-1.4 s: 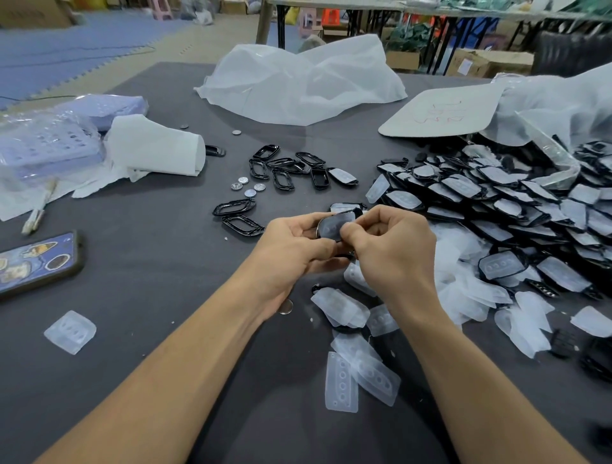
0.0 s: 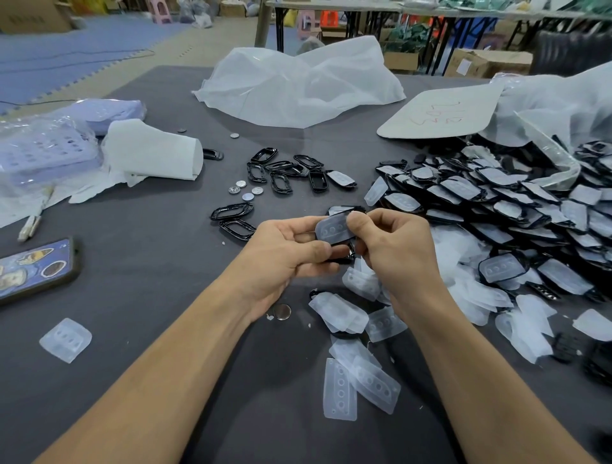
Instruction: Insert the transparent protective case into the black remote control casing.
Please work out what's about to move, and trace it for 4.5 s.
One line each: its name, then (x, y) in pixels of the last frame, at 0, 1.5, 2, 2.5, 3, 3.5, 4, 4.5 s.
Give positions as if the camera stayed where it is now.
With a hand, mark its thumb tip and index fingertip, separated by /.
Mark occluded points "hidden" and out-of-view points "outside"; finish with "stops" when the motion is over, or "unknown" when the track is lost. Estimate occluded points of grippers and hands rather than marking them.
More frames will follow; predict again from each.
translucent silicone cover: (336, 228) (333, 234) (332, 236) (334, 238) (328, 247) (328, 240) (336, 238) (337, 239)
left hand: (332, 252)/(345, 225) (323, 248)/(338, 240) (321, 251)/(339, 238) (322, 242)/(334, 238) (320, 227)/(333, 239) (320, 226)/(332, 239) (320, 236)/(328, 240) (320, 237)/(332, 236)
right hand: (348, 211)/(345, 230) (339, 220)/(337, 236) (340, 221)/(335, 234) (345, 227)/(340, 243) (333, 226)/(333, 246) (339, 240)/(326, 232) (354, 243)/(336, 235) (360, 242)/(340, 225)

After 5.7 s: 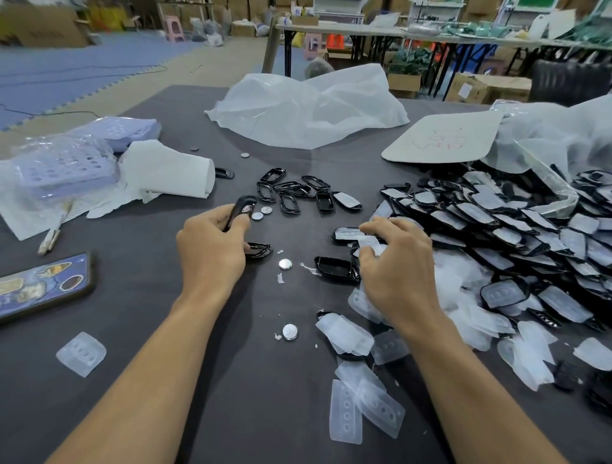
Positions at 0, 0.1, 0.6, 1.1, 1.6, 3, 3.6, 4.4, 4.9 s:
glossy black remote casing frame: (240, 212) (241, 214) (239, 218) (248, 228) (252, 234) (320, 232) (321, 247) (325, 239) (320, 242)
black button insert: hidden hidden hidden hidden hidden (327, 233) (321, 245) (324, 239) (320, 242)
left hand: (243, 216)/(252, 218) (247, 218)/(252, 207) (232, 226)/(236, 212) (242, 230)/(248, 214) (251, 232)/(257, 216) (315, 251)/(308, 228) (319, 257)/(326, 238) (305, 243)/(315, 221) (304, 233)/(312, 224)
right hand: (367, 245)/(361, 225) (362, 238)/(349, 220) (372, 189)/(353, 179) (390, 238)/(386, 237) (384, 225)/(391, 220) (335, 229)/(341, 223) (330, 243)/(314, 225) (328, 239)/(325, 237) (322, 235)/(320, 246)

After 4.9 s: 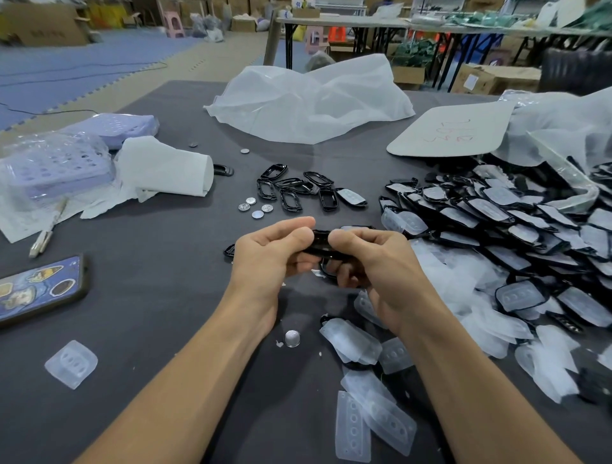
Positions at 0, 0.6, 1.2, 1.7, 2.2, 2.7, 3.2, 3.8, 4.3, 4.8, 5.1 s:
glossy black remote casing frame: (325, 244) (325, 235) (333, 237) (337, 238) (332, 241) (319, 238) (300, 246) (304, 250) (327, 268) (333, 282) (335, 293)
black button insert: (324, 243) (324, 235) (331, 236) (334, 238) (330, 240) (317, 236) (300, 246) (304, 250) (327, 268) (333, 282) (335, 293)
translucent silicone cover: hidden hidden hidden hidden hidden hidden (403, 257) (405, 255) (353, 253) (361, 238) (371, 242)
left hand: (308, 233)/(316, 223) (305, 229)/(308, 222) (276, 204)/(319, 222) (311, 235)/(324, 228) (309, 238)/(313, 226) (313, 242)/(321, 250) (291, 240)/(309, 229) (299, 242)/(313, 228) (333, 257)/(350, 235) (334, 274)/(349, 275) (339, 285)/(362, 258)
right hand: (326, 235)/(325, 247) (362, 211)/(360, 237) (341, 235)/(343, 232) (342, 234)/(342, 233) (334, 237)/(333, 235) (326, 237)/(327, 246) (414, 269)/(420, 266) (411, 251)/(417, 256) (353, 232)/(355, 238) (365, 219)/(370, 231) (369, 219)/(368, 219)

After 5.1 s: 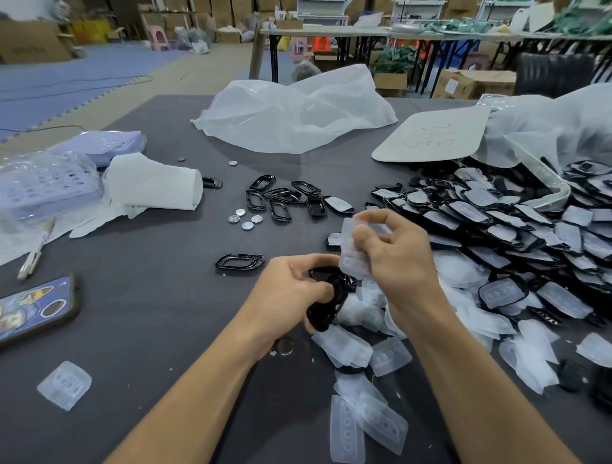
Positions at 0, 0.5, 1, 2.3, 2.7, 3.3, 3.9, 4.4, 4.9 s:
glossy black remote casing frame: (326, 299) (319, 285) (316, 283) (316, 250) (315, 252) (309, 249) (308, 254) (308, 258) (315, 257)
black button insert: (326, 299) (319, 285) (316, 283) hidden hidden hidden hidden hidden hidden
translucent silicone cover: (358, 248) (337, 245) (346, 233) (318, 250) (320, 247) (309, 247) (309, 251) (309, 255) (314, 254)
left hand: (329, 291)/(350, 264) (324, 277)/(342, 273) (325, 275)/(339, 231) (317, 247)/(325, 231) (307, 261)/(318, 238) (311, 258)/(322, 242) (308, 251)/(316, 247) (317, 257)/(321, 247) (309, 280)/(327, 260)
right hand: (355, 226)/(354, 227) (337, 227)/(346, 239) (352, 223)/(357, 237) (319, 238)/(325, 249) (321, 235)/(327, 248) (312, 245)/(310, 258) (313, 252)/(317, 245) (317, 257)/(316, 255) (320, 250)/(326, 257)

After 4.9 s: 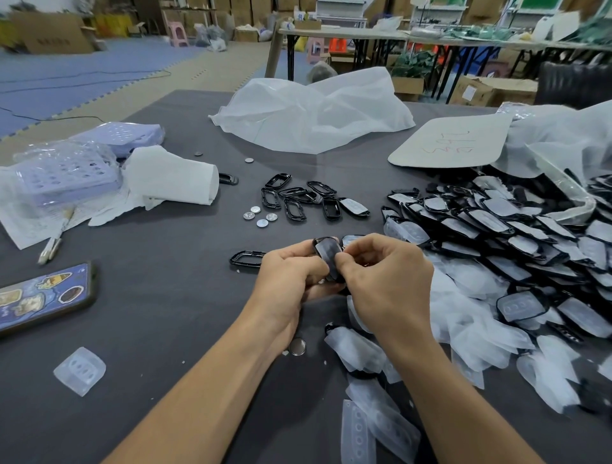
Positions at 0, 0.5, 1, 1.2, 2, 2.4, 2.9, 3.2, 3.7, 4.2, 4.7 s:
glossy black remote casing frame: (330, 258) (328, 254) (330, 258) (328, 257) (330, 266) (329, 260) (331, 261) (391, 233) hidden hidden hidden
translucent silicone cover: (329, 255) (328, 253) (329, 257) (327, 256) (329, 266) (327, 260) (330, 261) (389, 232) hidden hidden hidden
glossy black remote casing frame: (249, 260) (249, 260) (249, 260) (249, 260) (249, 260) (249, 260) (249, 260) (253, 261) (257, 261) (243, 261) (231, 261)
glossy black remote casing frame: (295, 209) (295, 209) (295, 209) (295, 209) (295, 209) (295, 209) (295, 209) (295, 209) (295, 209) (287, 216) (320, 256)
left hand: (323, 281)/(342, 262) (321, 252)/(335, 240) (317, 249)/(327, 246) (314, 250)/(320, 246) (325, 250)/(328, 250) (315, 247)/(324, 246) (315, 260)/(319, 255) (307, 241)/(309, 232) (260, 246)/(258, 247) (263, 224)/(275, 237) (307, 243)/(325, 242)
right hand: (336, 251)/(342, 259) (329, 257)/(334, 257) (332, 262)/(335, 259) (330, 263)/(331, 260) (334, 254)/(329, 257) (332, 264)/(329, 251) (337, 272)/(330, 244) (384, 247)/(394, 211) (311, 236)/(306, 214) (303, 220)/(295, 219) (317, 269)/(318, 271)

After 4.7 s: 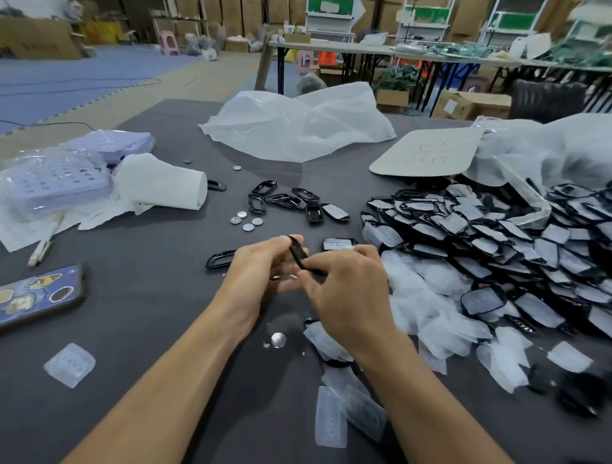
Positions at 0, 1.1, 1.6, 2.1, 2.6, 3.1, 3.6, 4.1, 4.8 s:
glossy black remote casing frame: (300, 255) (285, 266) (286, 261) (285, 249) (289, 247) (306, 256) (308, 258) (301, 255) (306, 255)
black button insert: hidden hidden hidden (381, 206) (317, 224) (325, 249) (323, 246) (316, 249) (310, 254)
left hand: (289, 244)/(306, 244) (281, 261)/(286, 251) (284, 261)/(291, 249) (282, 249)/(291, 233) (288, 244)/(293, 228) (301, 253)/(302, 237) (304, 257)/(309, 245) (299, 252)/(300, 242) (302, 260)/(317, 243)
right hand: (298, 269)/(299, 270) (373, 288)/(373, 284) (383, 216)/(371, 208) (382, 202)/(381, 192) (321, 233)/(309, 219) (330, 251)/(324, 234) (328, 246)/(332, 242) (324, 251)/(320, 248) (318, 251)/(317, 266)

